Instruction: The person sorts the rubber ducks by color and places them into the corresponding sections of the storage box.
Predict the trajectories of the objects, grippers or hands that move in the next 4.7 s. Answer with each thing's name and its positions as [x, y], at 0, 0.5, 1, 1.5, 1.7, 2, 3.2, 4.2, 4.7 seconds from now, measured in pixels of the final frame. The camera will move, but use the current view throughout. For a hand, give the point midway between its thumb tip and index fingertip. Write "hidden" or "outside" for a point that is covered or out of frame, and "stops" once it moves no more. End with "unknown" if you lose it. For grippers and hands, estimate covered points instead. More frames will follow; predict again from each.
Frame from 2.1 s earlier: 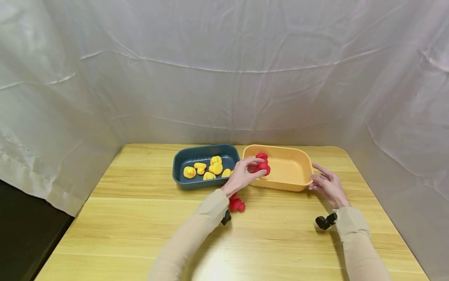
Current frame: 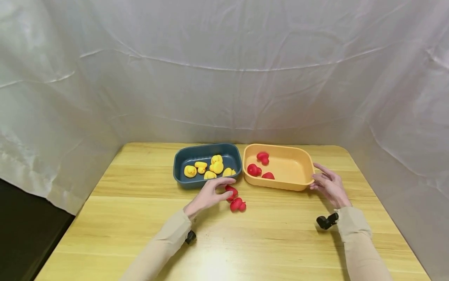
red rubber duck: [232, 193] [231, 193] [227, 197] [225, 200] [224, 201] [223, 202] [227, 188] [244, 175] [255, 171]
left hand: [236, 188] [234, 191] [233, 193] [231, 197] [229, 200] [227, 201] [229, 190] [247, 175] [259, 171]

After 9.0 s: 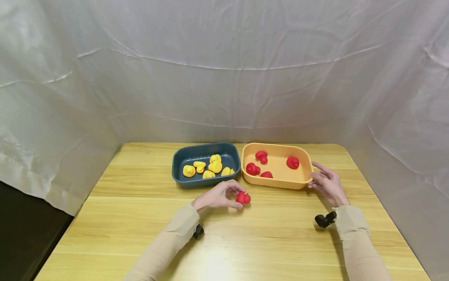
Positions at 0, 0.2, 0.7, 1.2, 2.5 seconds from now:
red rubber duck: [243, 198] [244, 194] [246, 180] [251, 171] [261, 159]
left hand: [245, 200] [246, 196] [248, 182] [251, 172] [263, 160]

